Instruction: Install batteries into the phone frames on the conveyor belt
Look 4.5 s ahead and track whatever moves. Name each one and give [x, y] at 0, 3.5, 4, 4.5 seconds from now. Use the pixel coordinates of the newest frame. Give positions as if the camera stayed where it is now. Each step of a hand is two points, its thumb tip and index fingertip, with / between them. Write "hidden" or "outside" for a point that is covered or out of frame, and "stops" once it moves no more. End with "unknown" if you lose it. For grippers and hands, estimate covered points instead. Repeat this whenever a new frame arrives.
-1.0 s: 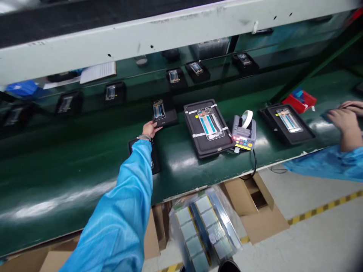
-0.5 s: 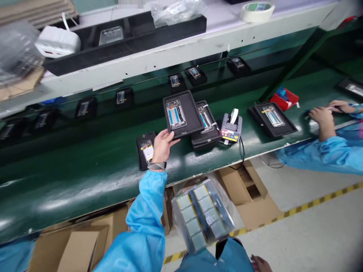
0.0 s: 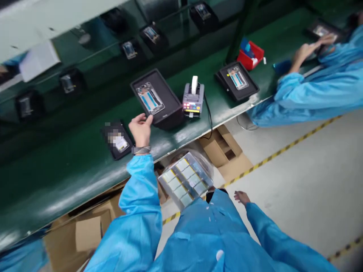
flat cardboard sheet: hidden [236, 153] [232, 150] [227, 144]
open cardboard box: [226, 152] [221, 142] stops
left hand: [150, 114]/[146, 113] [222, 143]/[222, 143] [213, 160]/[202, 155] [214, 159]/[206, 156]
right hand: [233, 184]/[235, 191] [245, 152]/[242, 153] [237, 138]/[239, 135] [230, 135]/[233, 130]

